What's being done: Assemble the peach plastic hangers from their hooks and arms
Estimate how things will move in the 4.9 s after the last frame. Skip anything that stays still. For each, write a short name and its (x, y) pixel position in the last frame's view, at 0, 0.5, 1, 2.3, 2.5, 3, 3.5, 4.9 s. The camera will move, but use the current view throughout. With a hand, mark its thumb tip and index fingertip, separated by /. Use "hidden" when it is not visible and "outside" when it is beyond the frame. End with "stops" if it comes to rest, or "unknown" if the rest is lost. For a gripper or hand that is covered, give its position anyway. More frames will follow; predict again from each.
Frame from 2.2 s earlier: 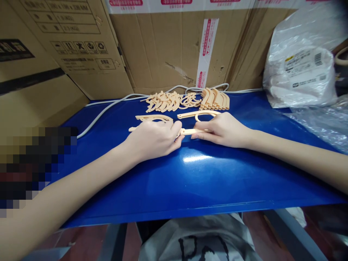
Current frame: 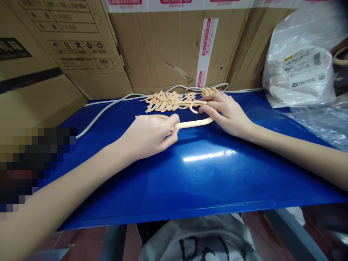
peach plastic hanger with hook: (199, 114) (202, 124) (203, 127) (196, 133) (195, 133) (194, 134) (193, 134) (193, 145)
left hand: (175, 129)/(173, 128) (172, 143)/(186, 140) (180, 138)/(190, 130) (181, 137)/(180, 141) (181, 135)/(178, 138) (186, 139)/(178, 140) (184, 134)/(176, 140) (189, 139)/(182, 134)
right hand: (203, 108)/(199, 114) (202, 114)/(197, 119) (203, 116)/(198, 119) (202, 126)/(197, 131) (204, 127)/(197, 132) (203, 144)/(195, 136) (200, 162)/(194, 147) (194, 140)/(187, 128)

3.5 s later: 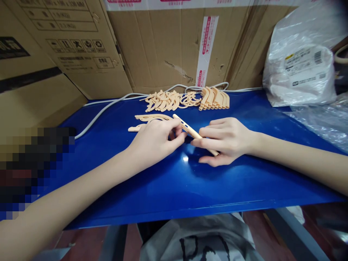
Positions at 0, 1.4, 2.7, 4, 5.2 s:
peach plastic hanger with hook: (194, 133) (193, 144) (190, 120) (191, 140) (190, 139)
left hand: (184, 133)/(176, 139) (189, 138)/(182, 134) (185, 131)/(198, 103) (188, 151)/(186, 154) (193, 147)/(188, 150)
right hand: (200, 161)/(194, 146) (195, 139)/(188, 128) (193, 126)/(194, 124) (196, 130)/(191, 126) (160, 101)/(162, 104)

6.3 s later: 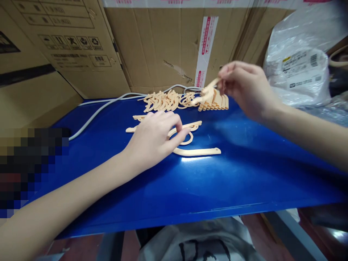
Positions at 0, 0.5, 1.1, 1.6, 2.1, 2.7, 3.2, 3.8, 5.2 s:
peach plastic hanger with hook: (188, 140) (187, 141) (188, 142) (191, 141) (193, 133) (194, 133) stops
peach plastic hanger arm: (206, 92) (199, 127) (204, 141) (213, 116) (221, 128) (224, 126) (223, 126) (222, 129) (222, 129)
left hand: (189, 132)/(180, 134) (186, 132)/(189, 136) (194, 138)/(190, 137) (204, 162)/(195, 150) (198, 142)/(189, 147) (198, 140)/(189, 147) (198, 141)/(198, 142) (198, 144)/(198, 144) (198, 144)/(195, 145)
right hand: (219, 82)/(219, 82) (213, 119)/(212, 120) (204, 148)/(201, 141) (213, 123)/(214, 125) (218, 133)/(221, 140) (215, 136)/(219, 140) (213, 135)/(222, 141) (214, 135)/(214, 138) (210, 135)/(226, 140)

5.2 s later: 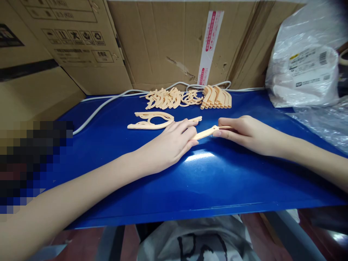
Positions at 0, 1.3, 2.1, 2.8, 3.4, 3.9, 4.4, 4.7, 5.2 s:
peach plastic hanger with hook: (197, 132) (198, 132) (199, 134) (191, 143) (190, 138) (190, 141) (190, 137) (190, 138) (201, 143)
peach plastic hanger arm: (224, 128) (225, 130) (228, 135) (237, 153) (215, 140) (214, 150) (206, 137) (205, 135) (208, 133)
left hand: (199, 142)/(196, 143) (199, 141)/(196, 145) (199, 143)/(196, 147) (192, 138)/(196, 129) (189, 134)/(191, 125) (189, 136)/(191, 126) (191, 139)/(193, 127) (193, 139)/(195, 129) (174, 131)/(196, 127)
right hand: (212, 133)/(228, 138) (216, 134)/(223, 134) (216, 139)/(225, 139) (218, 171)/(215, 151) (217, 154)/(210, 139) (215, 163)/(203, 155) (210, 144)/(200, 141) (209, 141)/(198, 138) (218, 127)/(206, 125)

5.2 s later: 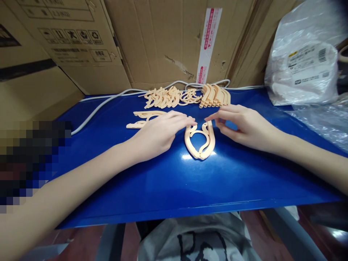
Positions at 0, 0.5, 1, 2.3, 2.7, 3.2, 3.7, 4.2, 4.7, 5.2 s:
peach plastic hanger with hook: (200, 141) (201, 142) (195, 141) (162, 104) (152, 115) stops
left hand: (172, 130)/(195, 126) (184, 141)/(199, 129) (195, 155)/(194, 126) (163, 120)/(164, 88) (151, 126)/(151, 98) (152, 126)/(153, 102) (149, 127)/(150, 102) (145, 127)/(147, 101) (145, 128)/(148, 101) (154, 124)/(151, 96)
right hand: (216, 126)/(204, 124) (208, 158)/(195, 122) (208, 139)/(199, 124) (210, 132)/(201, 121) (210, 136)/(201, 123) (211, 135)/(201, 124) stops

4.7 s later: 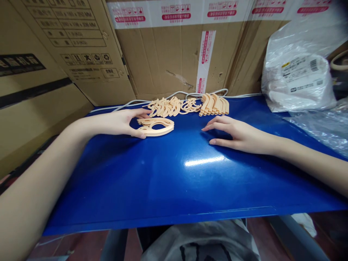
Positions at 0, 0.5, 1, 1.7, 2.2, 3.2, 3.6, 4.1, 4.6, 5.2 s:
peach plastic hanger with hook: (155, 125) (155, 125) (155, 125) (155, 125) (156, 124) (155, 123) (155, 124) (155, 123) (152, 125) (146, 122)
folded peach plastic hanger: (156, 133) (156, 133) (156, 133) (156, 133) (156, 131) (155, 131) (156, 131) (156, 131) (152, 132) (136, 132)
left hand: (149, 136)/(151, 111) (157, 133)/(154, 107) (158, 138)/(155, 106) (153, 136)/(152, 108) (153, 134)/(152, 107) (152, 134)/(151, 108) (152, 134)/(152, 108) (153, 134)/(152, 109) (148, 136)/(149, 112) (185, 143)/(186, 123)

